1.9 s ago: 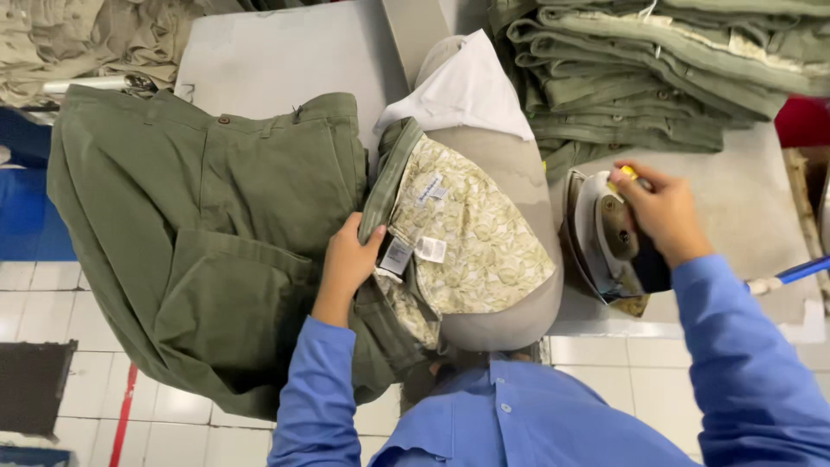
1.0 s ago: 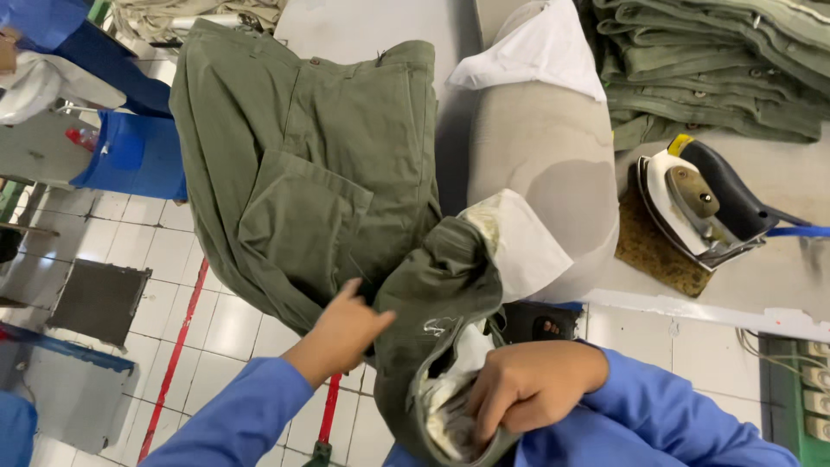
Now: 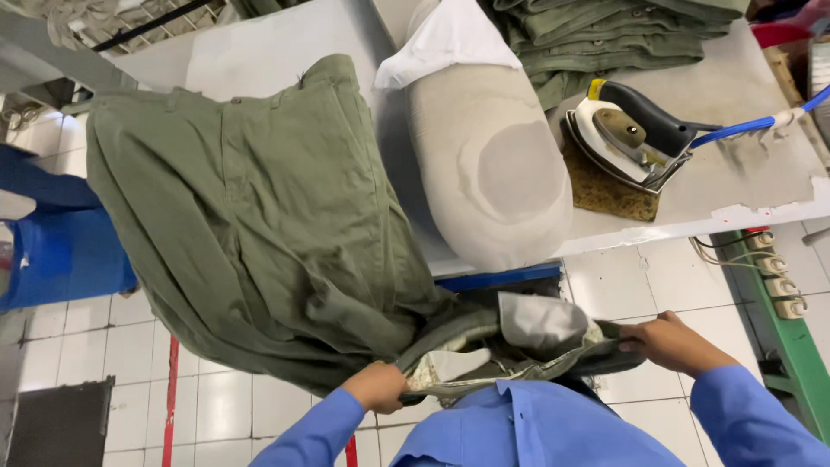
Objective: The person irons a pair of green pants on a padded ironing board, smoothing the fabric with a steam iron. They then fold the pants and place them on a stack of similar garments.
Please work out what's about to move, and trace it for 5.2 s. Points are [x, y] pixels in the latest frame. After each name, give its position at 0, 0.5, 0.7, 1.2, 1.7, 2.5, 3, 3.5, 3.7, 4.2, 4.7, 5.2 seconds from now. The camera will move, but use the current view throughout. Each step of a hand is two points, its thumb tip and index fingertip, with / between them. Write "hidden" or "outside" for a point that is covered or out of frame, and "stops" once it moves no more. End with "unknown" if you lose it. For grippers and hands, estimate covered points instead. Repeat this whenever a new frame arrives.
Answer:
green pants with patterned lining: [499, 348] [463, 241] [463, 208] [458, 220] [458, 220] [468, 220] [463, 198] [488, 266] [490, 251] [478, 243] [481, 213] [487, 225]
steam iron with black handle: [632, 136] [632, 136] [632, 136] [618, 144] [516, 192] [505, 100] [634, 143] [644, 146] stops
left hand: [400, 406]/[396, 397] [327, 207]/[319, 204] [449, 189]/[437, 170] [436, 264]/[542, 208] [344, 187]/[384, 213] [467, 254]/[442, 199] [464, 178]/[451, 157] [459, 279]/[454, 269] [426, 272]/[430, 266] [409, 225]/[407, 221] [454, 192]/[444, 163] [518, 223]/[511, 213]
right hand: [627, 342]/[629, 342] [576, 123]/[578, 120] [522, 158]/[514, 126] [591, 118]/[609, 122] [495, 155]/[497, 139] [480, 43]/[492, 41] [612, 95]/[620, 94] [561, 219]/[563, 203] [553, 202]/[527, 197] [531, 156]/[550, 163] [538, 146]/[521, 133] [529, 240]/[536, 234]

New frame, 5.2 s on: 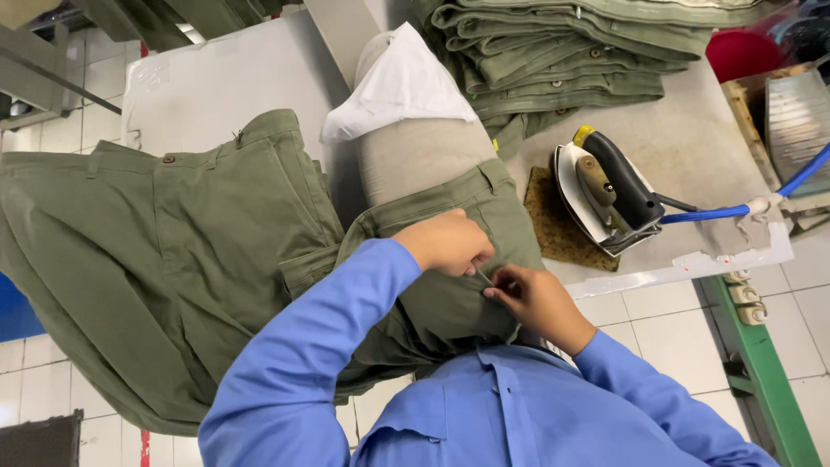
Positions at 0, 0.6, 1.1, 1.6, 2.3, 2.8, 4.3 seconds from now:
green pants with patterned lining: [447, 279] [443, 264] [476, 332] [471, 382] [461, 384] [468, 372] [456, 251]
left hand: [477, 282]/[470, 273] [484, 281]/[499, 249] [470, 365]/[469, 325] outside/[436, 465] [456, 427]/[458, 379] [461, 405]/[456, 365] [400, 214]/[392, 206]
right hand: [489, 303]/[496, 295] [499, 308]/[502, 315] [543, 281]/[530, 277] [556, 338]/[566, 363] [526, 369]/[503, 373] [526, 354]/[505, 357] [494, 137]/[508, 107]

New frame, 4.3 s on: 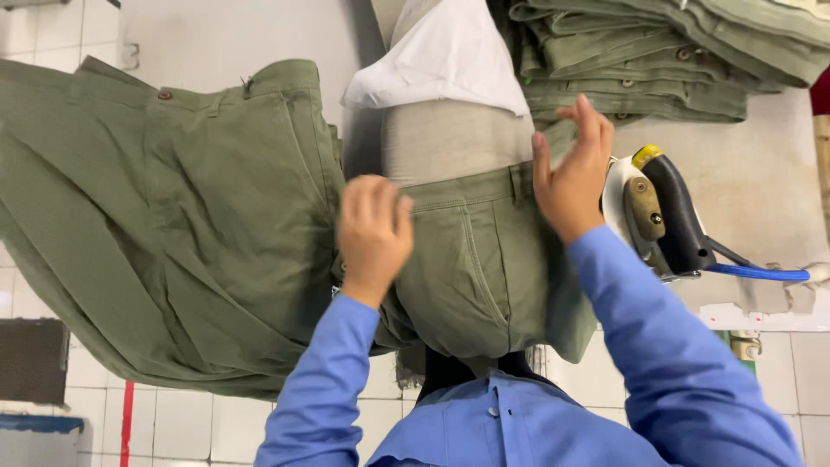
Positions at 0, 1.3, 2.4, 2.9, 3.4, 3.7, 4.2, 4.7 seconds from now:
green pants with patterned lining: [473, 266] [466, 282] [440, 272] [440, 272] [440, 272] [475, 273] [429, 380] [451, 273]
steam iron with black handle: [655, 214] [632, 221] [562, 413] [544, 335] [559, 221] [626, 237] [635, 224] [635, 224]
left hand: [419, 213]/[412, 202] [504, 309]/[471, 259] [338, 330]/[338, 342] [326, 338]/[323, 328] [386, 248]/[380, 263] [453, 207]/[430, 182] [341, 366]/[332, 357] [438, 260]/[428, 222]
right hand: [545, 145]/[571, 114] [627, 214]/[670, 178] [534, 345]/[532, 313] [549, 302]/[549, 273] [573, 160]/[578, 144] [629, 193]/[634, 172] [551, 339]/[545, 327] [503, 234]/[491, 205]

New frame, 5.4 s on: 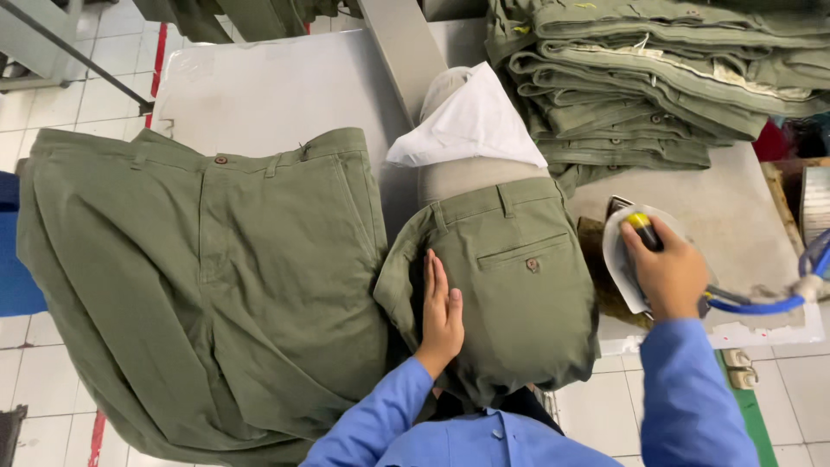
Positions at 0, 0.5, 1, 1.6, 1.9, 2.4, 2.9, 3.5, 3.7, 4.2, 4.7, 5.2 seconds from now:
steam iron with black handle: [648, 262] [488, 262] [501, 304] [651, 281] [642, 269] [665, 270] stops
right hand: [626, 234]/[646, 227] [459, 266]/[467, 239] [455, 308]/[468, 279] [651, 241]/[658, 237] [620, 234]/[631, 228] outside [497, 432]/[495, 432] [506, 446]/[494, 439] [509, 451]/[497, 446] [523, 443]/[515, 447] [550, 453]/[538, 457] [621, 276]/[608, 268]

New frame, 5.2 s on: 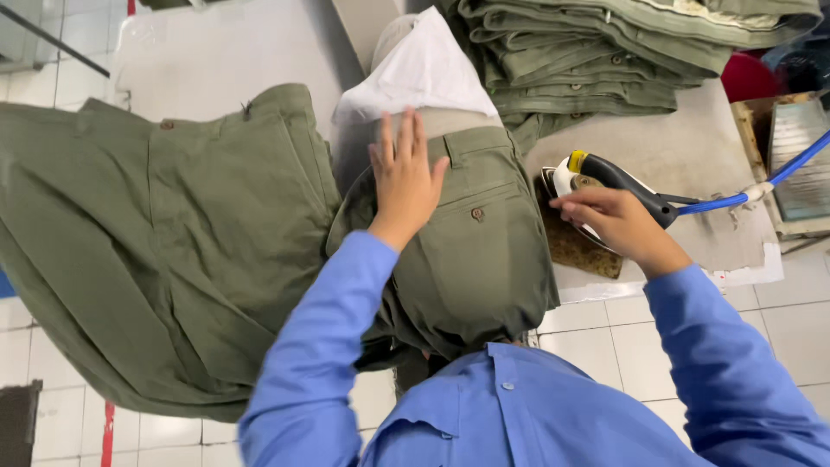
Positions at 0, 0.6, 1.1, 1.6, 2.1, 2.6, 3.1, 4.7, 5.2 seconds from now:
green pants with patterned lining: [454, 246] [451, 296] [445, 247] [418, 250] [433, 239] [467, 295] [463, 261] [436, 249] [436, 249]
steam iron with black handle: [607, 197] [607, 197] [592, 201] [468, 215] [467, 309] [631, 216] [631, 216] [533, 215] [535, 290]
left hand: [447, 165]/[419, 128] [370, 274]/[364, 270] [437, 255]/[421, 225] [392, 259]/[385, 231] [302, 296]/[335, 266] [492, 279]/[487, 277] [337, 226]/[327, 228] [275, 368]/[385, 433] [301, 350]/[344, 339]
right hand: [568, 215]/[557, 208] [528, 216]/[522, 214] [577, 172]/[582, 173] [487, 171]/[497, 153] [489, 346]/[475, 309] [513, 242]/[487, 176] [508, 139]/[518, 121] [538, 162]/[566, 198] [563, 290]/[589, 302]

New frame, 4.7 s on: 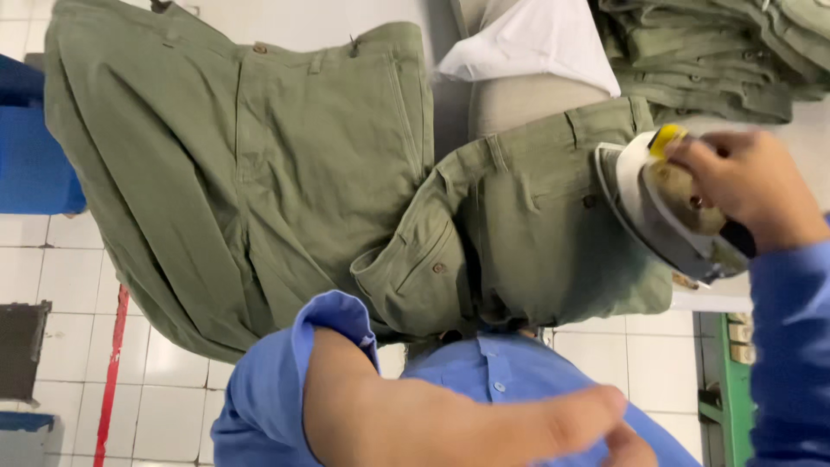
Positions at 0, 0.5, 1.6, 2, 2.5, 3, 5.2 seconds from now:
green pants with patterned lining: [519, 227] [519, 227] [537, 282] [559, 252] [556, 248] [535, 249] [537, 260]
steam iron with black handle: [681, 205] [652, 285] [744, 187] [744, 187] [744, 187] [744, 187] [610, 243]
left hand: [416, 327]/[611, 421] [458, 312]/[481, 307] [441, 228]/[422, 216] [500, 204]/[486, 170] [601, 196]/[580, 161] [596, 268]/[576, 285] [440, 197]/[474, 169]
right hand: [674, 150]/[697, 194] [672, 291]/[700, 307] [597, 212]/[607, 195] [600, 120]/[612, 139] [594, 189]/[574, 168] [595, 192]/[577, 169] [605, 190]/[601, 170]

